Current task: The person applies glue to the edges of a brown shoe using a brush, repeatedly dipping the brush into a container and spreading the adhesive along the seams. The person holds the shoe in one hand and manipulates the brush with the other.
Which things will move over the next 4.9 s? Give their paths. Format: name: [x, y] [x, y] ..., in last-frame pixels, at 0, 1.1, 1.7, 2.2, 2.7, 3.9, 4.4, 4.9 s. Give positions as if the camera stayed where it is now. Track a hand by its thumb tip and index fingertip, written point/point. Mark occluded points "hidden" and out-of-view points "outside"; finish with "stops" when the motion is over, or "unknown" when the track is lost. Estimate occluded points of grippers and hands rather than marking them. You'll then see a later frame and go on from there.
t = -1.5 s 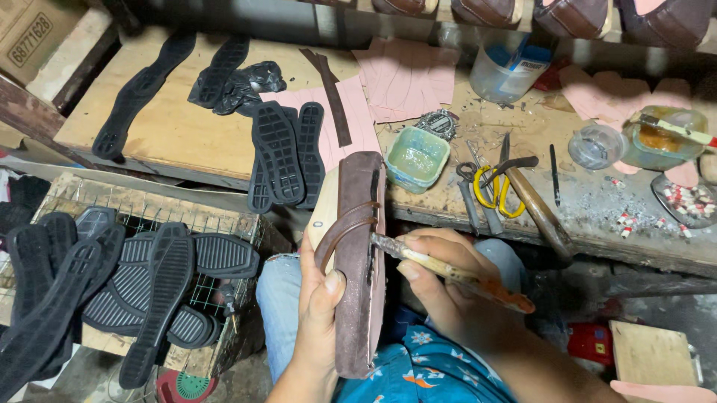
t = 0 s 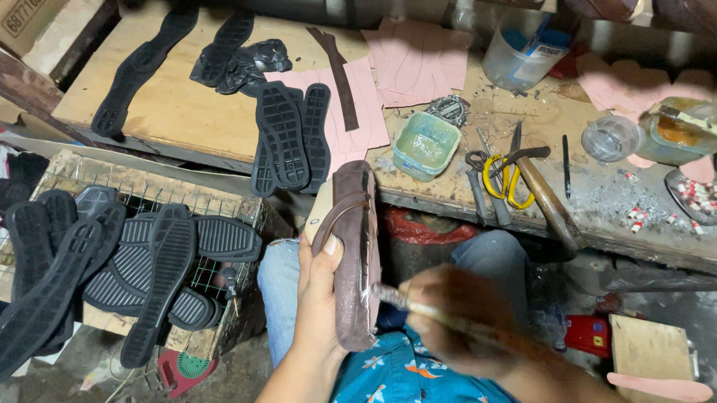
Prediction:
brown strapped shoe on wooden last: [350, 253] [351, 254] [349, 257] [349, 257] [347, 257] [345, 256] [345, 259] [302, 304]
glue brush with orange-tipped handle: [448, 319] [449, 316] [460, 321] [447, 314] [446, 340] [444, 350] [440, 356] [425, 101]
left hand: [334, 243]/[333, 207] [340, 243]/[330, 211] [337, 237]/[330, 214] [338, 238]/[329, 215] [335, 236]/[329, 216] [333, 236]/[329, 212] [331, 237]/[333, 213] [282, 274]/[315, 263]
right hand: [410, 316]/[411, 296] [408, 311]/[411, 283] [416, 319]/[416, 299] [407, 310]/[407, 284] [401, 336]/[401, 306] [399, 343]/[401, 322] [401, 347]/[401, 332] [411, 107]/[410, 86]

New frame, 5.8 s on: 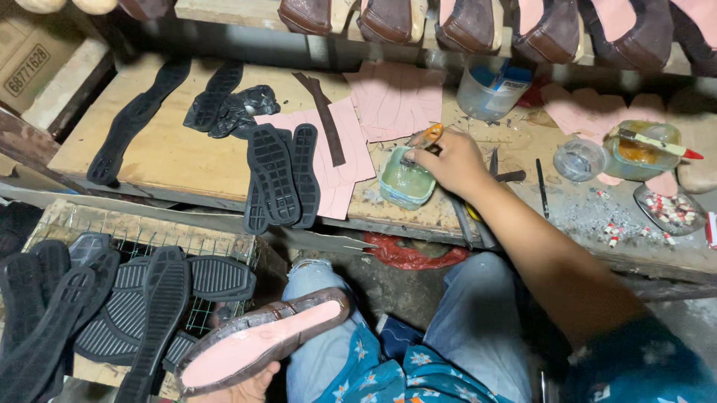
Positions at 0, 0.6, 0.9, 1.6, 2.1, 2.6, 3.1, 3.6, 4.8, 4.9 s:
brown strapped shoe on wooden last: [264, 339] [254, 331] [254, 334] [293, 291] [344, 270] [337, 273] [329, 274] [332, 276] [345, 281] [345, 282]
glue brush with orange-tipped handle: [421, 143] [457, 152] [461, 168] [451, 180] [441, 239] [467, 253] [468, 308] [462, 305] stops
left hand: [223, 352]/[250, 324] [256, 362]/[255, 325] [261, 362]/[255, 327] [315, 327]/[276, 254] [369, 299]/[325, 225] [365, 307]/[318, 237] [363, 302]/[309, 237] [355, 303]/[310, 238] [359, 314]/[328, 235] [359, 315]/[329, 235]
right hand: [412, 158]/[417, 148] [440, 159]/[441, 158] [457, 164]/[454, 170] [437, 196]/[422, 188] [413, 263]/[402, 238] [417, 281]/[412, 254] [404, 316]/[403, 286] [396, 314]/[398, 283] [402, 310]/[396, 282] [402, 311]/[395, 282]

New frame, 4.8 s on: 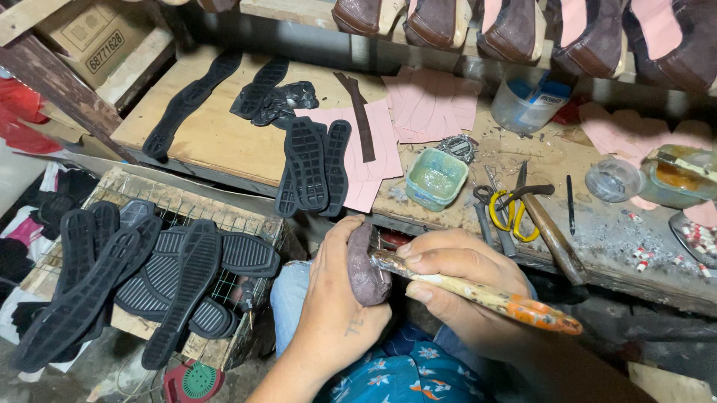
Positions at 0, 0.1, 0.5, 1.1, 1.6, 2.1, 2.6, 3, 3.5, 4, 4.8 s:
brown strapped shoe on wooden last: [367, 263] [368, 264] [370, 267] [376, 273] [373, 273] [375, 275] [377, 276] [377, 275] [378, 276] [384, 291] [382, 297]
glue brush with orange-tipped handle: [473, 291] [473, 292] [462, 314] [475, 293] [475, 308] [476, 308] [482, 317] [477, 313] [481, 312] [491, 275] [493, 274]
left hand: [377, 297]/[356, 218] [376, 297]/[358, 219] [381, 304]/[365, 227] [384, 309]/[370, 233] [388, 305]/[371, 234] [389, 311]/[375, 236] [390, 308]/[377, 238] [393, 309]/[382, 243] [390, 313]/[380, 239] [390, 328]/[388, 245] [389, 333]/[387, 250]
right hand: [419, 293]/[417, 265] [419, 293]/[416, 265] [411, 302]/[411, 276] [423, 293]/[419, 269] [422, 307]/[420, 286] [422, 302]/[421, 286] [418, 305]/[421, 291] [418, 303]/[420, 289] [427, 306]/[428, 290] [444, 309]/[445, 285] [441, 300]/[444, 280]

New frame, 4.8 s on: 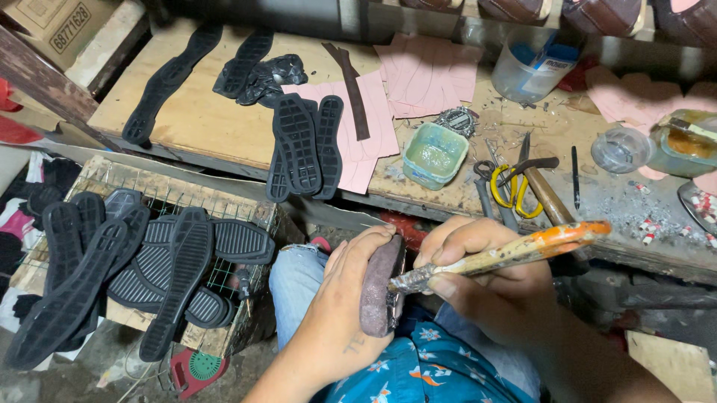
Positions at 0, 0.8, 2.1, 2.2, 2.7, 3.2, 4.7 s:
brown strapped shoe on wooden last: [381, 283] [349, 257] [397, 262] [397, 262] [396, 263] [394, 264] [400, 266]
glue brush with orange-tipped handle: [499, 256] [440, 140] [548, 216] [557, 211] [551, 218] [557, 226] [539, 258]
left hand: [389, 319]/[384, 234] [296, 218]/[313, 187] [397, 265]/[402, 166] [396, 270]/[404, 168] [401, 274]/[405, 166] [400, 274]/[408, 171] [408, 270]/[410, 169]
right hand: [442, 285]/[446, 264] [432, 154]/[437, 142] [500, 215]/[514, 193] [503, 216]/[517, 192] [503, 221]/[521, 194] [500, 224]/[521, 198] [484, 241]/[510, 216]

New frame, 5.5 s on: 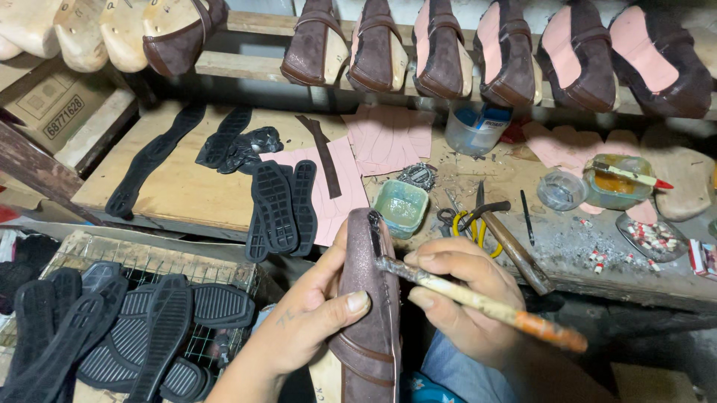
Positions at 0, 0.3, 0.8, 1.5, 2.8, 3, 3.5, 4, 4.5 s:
glue brush with orange-tipped handle: [479, 302] [453, 319] [505, 244] [523, 286] [508, 303] [511, 314] [508, 322] [500, 316] [497, 312]
left hand: [365, 298]/[370, 222] [360, 286]/[367, 217] [369, 325]/[382, 234] [372, 352]/[377, 243] [373, 338]/[375, 230] [375, 340]/[374, 231] [375, 337]/[369, 229] [372, 334]/[369, 226] [371, 323]/[372, 222]
right hand: [422, 295]/[432, 264] [408, 295]/[416, 269] [451, 272]/[468, 238] [454, 301]/[480, 268] [436, 297]/[464, 270] [435, 296]/[465, 273] [433, 301]/[461, 277] [427, 297]/[457, 272] [426, 301]/[450, 277]

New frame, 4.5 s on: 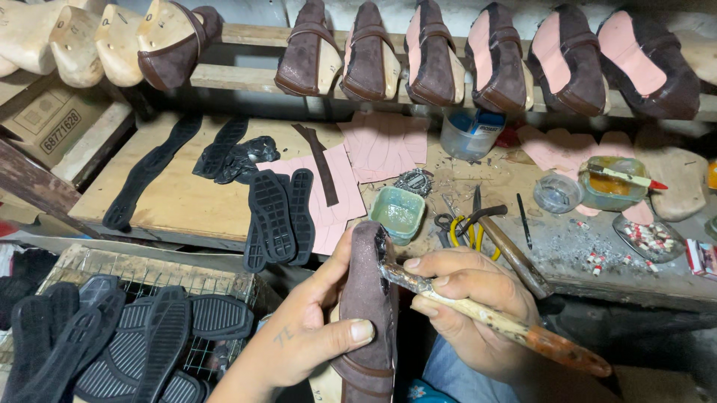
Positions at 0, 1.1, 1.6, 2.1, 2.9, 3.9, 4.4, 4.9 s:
brown strapped shoe on wooden last: [366, 317] [372, 318] [367, 321] [370, 322] [365, 324] [356, 337] [334, 347] [324, 324]
glue brush with orange-tipped handle: [493, 319] [486, 306] [481, 317] [480, 311] [475, 323] [474, 244] [405, 195] [442, 200]
left hand: [367, 334]/[367, 230] [358, 290]/[365, 226] [350, 281]/[362, 229] [354, 279]/[364, 229] [342, 268]/[359, 229] [312, 269]/[349, 267] [290, 321]/[330, 308] [283, 308]/[324, 296]
right hand: [422, 309]/[445, 286] [423, 306]/[441, 281] [419, 314]/[434, 291] [420, 306]/[436, 281] [416, 321]/[429, 298] [434, 262]/[434, 245] [396, 212]/[400, 199] [427, 211]/[427, 206]

